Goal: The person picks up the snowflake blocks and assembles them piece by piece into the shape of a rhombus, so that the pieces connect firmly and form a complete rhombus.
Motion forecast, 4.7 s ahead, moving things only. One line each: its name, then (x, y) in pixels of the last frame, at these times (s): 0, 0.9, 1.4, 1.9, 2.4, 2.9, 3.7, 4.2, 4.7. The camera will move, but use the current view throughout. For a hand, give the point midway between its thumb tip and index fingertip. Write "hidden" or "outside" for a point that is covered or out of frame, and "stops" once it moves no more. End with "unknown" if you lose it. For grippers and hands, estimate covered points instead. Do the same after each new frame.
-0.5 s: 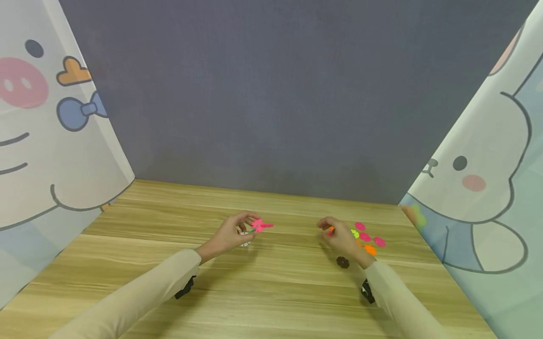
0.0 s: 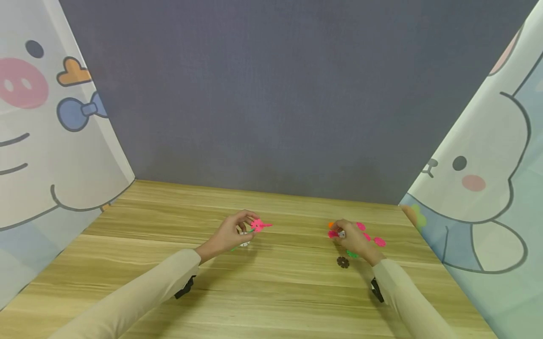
pink snowflake block: (333, 234) (333, 234) (333, 234) (320, 227) (296, 223) (283, 223) (278, 223) (276, 225) (275, 226)
right hand: (335, 240) (333, 239) (336, 235) (322, 227) (298, 224) (284, 223) (281, 224) (278, 226) (277, 228)

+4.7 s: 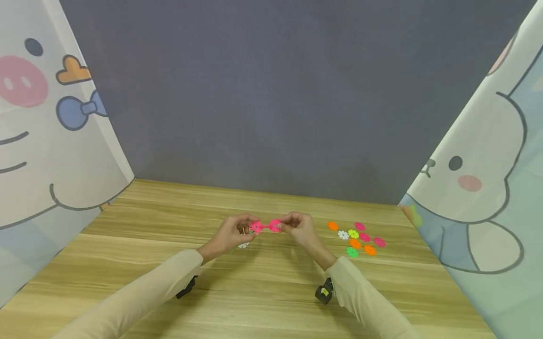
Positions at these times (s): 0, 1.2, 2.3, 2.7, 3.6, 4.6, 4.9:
right hand: (277, 228) (275, 229) (290, 224) (314, 225) (336, 230) (340, 228) (336, 224)

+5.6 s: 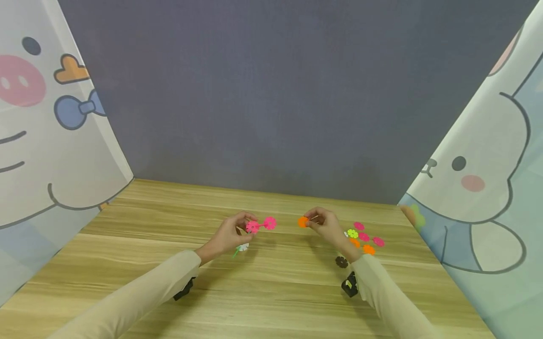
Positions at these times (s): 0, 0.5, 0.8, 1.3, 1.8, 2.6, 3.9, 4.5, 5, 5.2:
orange snowflake block: (304, 222) (286, 220) (282, 219) (282, 220) (281, 220) (278, 220) stops
left hand: (254, 232) (255, 233) (255, 233) (255, 233) (258, 232) (262, 230) stops
right hand: (306, 224) (289, 222) (286, 222) (285, 222) (284, 223) (280, 223) stops

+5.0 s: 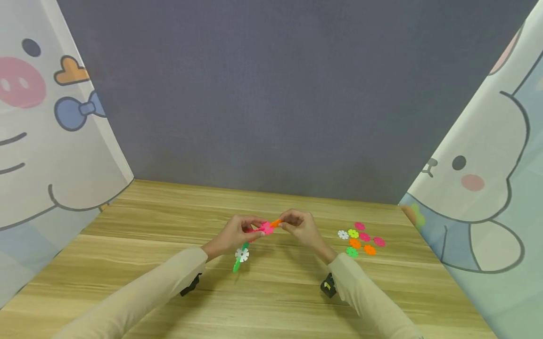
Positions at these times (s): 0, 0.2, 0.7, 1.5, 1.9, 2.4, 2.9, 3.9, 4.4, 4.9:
pink snowflake block: (266, 229) (267, 228) (263, 225) (258, 222) (257, 222) (257, 221) (257, 221) (260, 221) stops
orange snowflake block: (275, 223) (275, 223) (271, 220) (265, 217) (264, 216) (264, 216) (264, 216) (267, 216) stops
brown snowflake block: hidden hidden (341, 262) (341, 262) (341, 262) (342, 261) (335, 244) (292, 212) (278, 206) (277, 208)
left hand: (265, 233) (265, 232) (260, 229) (255, 226) (254, 226) (256, 226) (255, 226) (258, 227) stops
right hand: (278, 227) (277, 226) (295, 229) (339, 259) (343, 268) (344, 264) (337, 246) (294, 211) (281, 205) (278, 207)

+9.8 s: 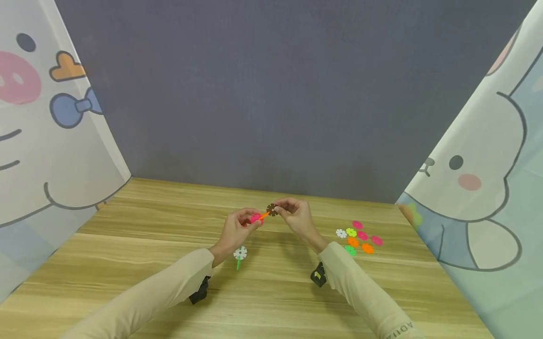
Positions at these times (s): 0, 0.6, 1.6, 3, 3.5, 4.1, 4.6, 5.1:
orange snowflake block: (264, 216) (264, 216) (266, 215) (252, 205) stops
brown snowflake block: (272, 210) (273, 211) (271, 209) (254, 197) stops
green snowflake block: (350, 250) (350, 250) (350, 250) (350, 250) (350, 250) (348, 248) (350, 250) (334, 238)
left hand: (260, 221) (261, 223) (262, 223) (250, 214) (249, 214) (248, 215) (250, 212) (252, 213)
right hand: (273, 210) (274, 210) (271, 208) (340, 241) (348, 252) (349, 254) (351, 252) (336, 240)

